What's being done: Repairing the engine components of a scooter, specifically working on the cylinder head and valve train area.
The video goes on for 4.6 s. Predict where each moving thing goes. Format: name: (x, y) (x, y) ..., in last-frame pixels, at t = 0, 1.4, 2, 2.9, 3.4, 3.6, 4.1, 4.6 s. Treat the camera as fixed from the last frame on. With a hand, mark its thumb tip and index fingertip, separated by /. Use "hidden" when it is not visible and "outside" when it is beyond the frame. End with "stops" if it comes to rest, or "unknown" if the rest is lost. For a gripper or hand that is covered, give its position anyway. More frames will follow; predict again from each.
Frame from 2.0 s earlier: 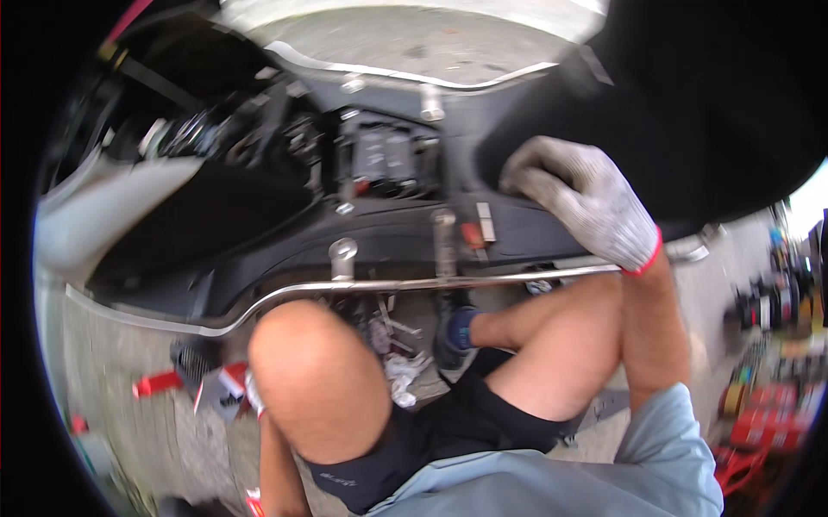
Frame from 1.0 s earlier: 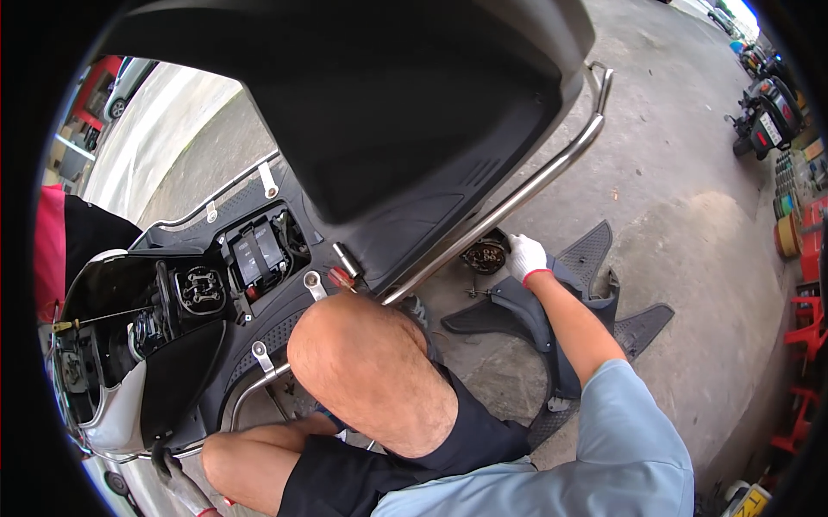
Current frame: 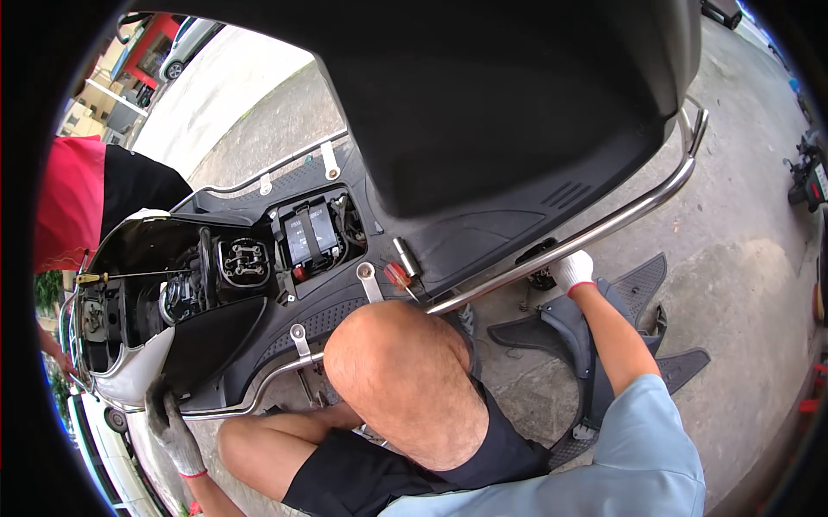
small flat metal bracket with two holes: hidden (259, 276) (261, 281) (270, 287) (264, 281) (265, 281) (278, 288) (279, 282)
left hand: (164, 394)/(160, 377) (249, 298)/(253, 286) (250, 297)/(264, 301) (264, 299)/(274, 303) (263, 296)/(273, 301) (251, 294)/(267, 288) (277, 300)/(286, 301) (275, 302)/(285, 306)
right hand: (555, 261)/(558, 255) (263, 272)/(261, 268) (274, 272)/(252, 258) (269, 295)/(278, 270) (257, 276)/(255, 271) (266, 263)/(265, 259) (271, 279)/(273, 278) (287, 268)/(274, 262)

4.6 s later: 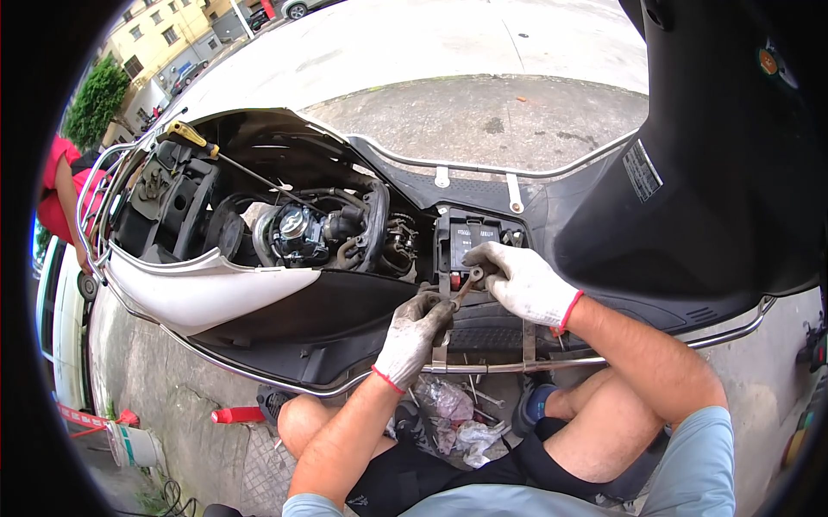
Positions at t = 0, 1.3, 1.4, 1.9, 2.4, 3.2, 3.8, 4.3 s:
small flat metal bracket with two holes: (466, 287) (458, 294) (459, 294) (459, 287) (454, 290) (449, 293) (429, 230) (399, 226)
left hand: (451, 304)/(454, 311) (433, 296)/(440, 306) (434, 296)/(440, 305) (440, 297)/(445, 304) (438, 293)/(447, 294) (431, 292)/(437, 296) (419, 295)/(423, 279) (424, 300)/(428, 283)
right hand: (488, 279)/(469, 266) (484, 288)/(476, 276) (482, 294)/(473, 279) (465, 292)/(456, 277) (468, 299)/(465, 285) (464, 300)/(462, 285) (439, 243)/(440, 234) (412, 233)/(413, 225)

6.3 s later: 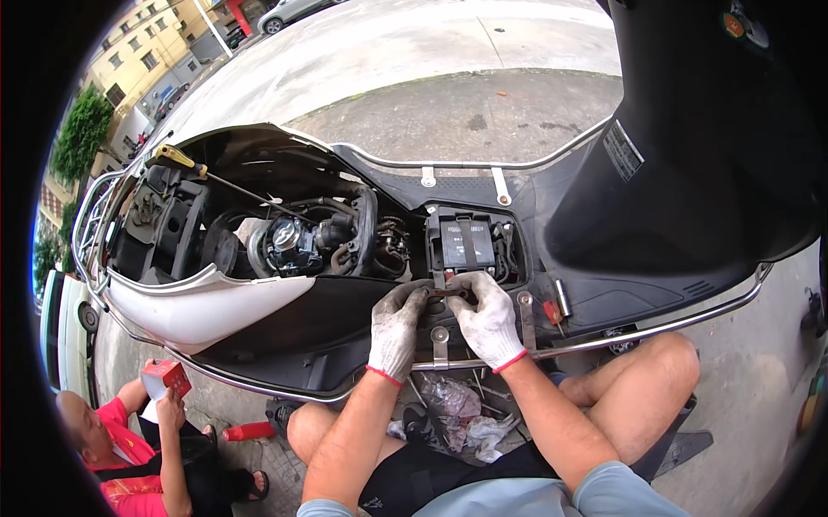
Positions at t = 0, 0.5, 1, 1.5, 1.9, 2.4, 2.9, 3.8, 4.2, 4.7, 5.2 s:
left hand: (421, 291)/(431, 283) (419, 290)/(424, 281) (430, 294)/(433, 286) (432, 295)/(431, 280) (446, 297)/(435, 290) (429, 295)/(436, 289) (429, 294)/(440, 291) (430, 294)/(442, 303) (451, 301)/(443, 307) (431, 295)/(439, 303) (439, 299)/(444, 307)
right hand: (457, 299)/(456, 284) (455, 299)/(456, 281) (470, 295)/(470, 284) (469, 301)/(469, 282) (462, 306)/(463, 291) (466, 298)/(469, 288) (475, 294)/(467, 286) (481, 289)/(471, 294) (467, 295)/(461, 302) (480, 288)/(470, 295) (468, 292)/(464, 288)

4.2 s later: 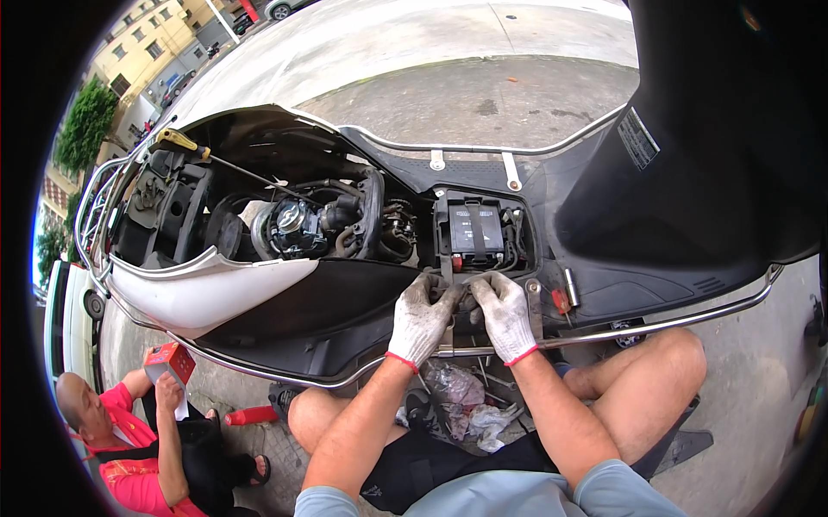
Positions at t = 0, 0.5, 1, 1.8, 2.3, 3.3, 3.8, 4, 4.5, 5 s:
small flat metal bracket with two holes: (459, 287) (462, 284) (462, 286) (458, 281) (412, 229) (403, 231) hidden hidden hidden hidden
left hand: (457, 287)/(449, 293) (438, 279)/(445, 288) (446, 284)/(451, 292) (450, 287)/(460, 292) (468, 309)/(464, 301) (470, 315)/(465, 307) (468, 315)/(460, 304) (464, 317)/(456, 306) (451, 317)/(447, 312) (424, 309)/(426, 307)
right hand: (474, 281)/(467, 288) (488, 274)/(477, 280) (475, 278)/(471, 274) (466, 278)/(463, 272) (422, 234)/(423, 225) (411, 240)/(411, 229) (478, 238)/(476, 229) (602, 288)/(594, 272) (708, 365)/(700, 369) (660, 348)/(659, 346)

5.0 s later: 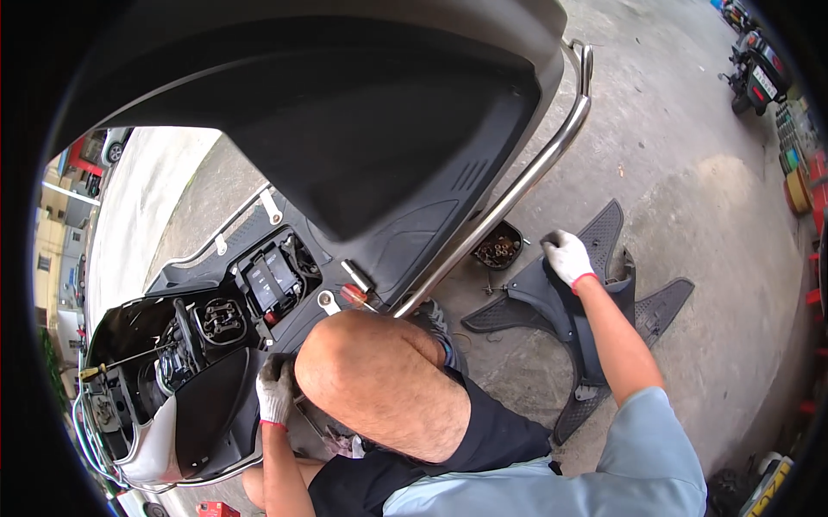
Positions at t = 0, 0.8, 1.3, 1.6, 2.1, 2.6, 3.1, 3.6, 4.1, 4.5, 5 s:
left hand: (285, 363)/(288, 360) (291, 364)/(292, 362) (291, 367)/(290, 362) (290, 369)/(290, 364) (291, 364)/(292, 362) (291, 367)/(291, 363) (292, 367)/(293, 363) (291, 368)/(296, 361) (237, 353)/(265, 331) (318, 362)/(324, 343) (344, 373)/(350, 362)
right hand: (545, 244)/(545, 242) (503, 240)/(502, 239) (508, 239)/(508, 238) (506, 240)/(505, 239) (507, 244)/(506, 239) (491, 236)/(493, 235) (499, 244)/(499, 238) (549, 251)/(547, 245) (260, 367)/(256, 357) (245, 311)/(242, 303) (238, 315)/(233, 304)

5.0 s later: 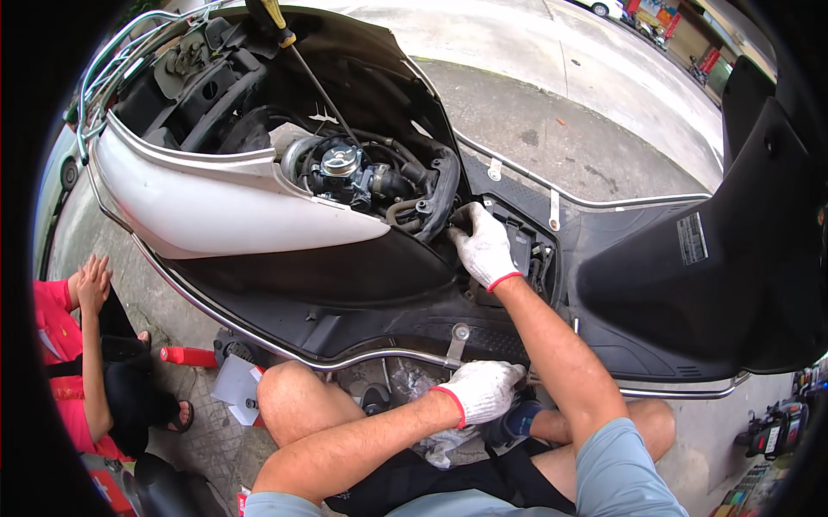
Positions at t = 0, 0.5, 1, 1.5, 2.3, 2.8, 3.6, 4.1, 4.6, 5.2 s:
left hand: (509, 385)/(515, 380) (509, 383)/(512, 378) (508, 382)/(513, 374) (507, 377)/(515, 368) (449, 266)/(463, 262) (474, 291)/(475, 281) (481, 298)/(485, 287) (482, 300)/(489, 289) (486, 302)/(494, 292) (487, 302)/(496, 294)
right hand: (452, 231)/(459, 219) (456, 219)/(464, 222) (464, 241)/(463, 231) (454, 231)/(461, 219) (460, 301)/(464, 284) (476, 226)/(481, 220) (460, 215)/(468, 212) (463, 221)/(467, 214) (462, 213)/(469, 213) (462, 220)/(468, 215)

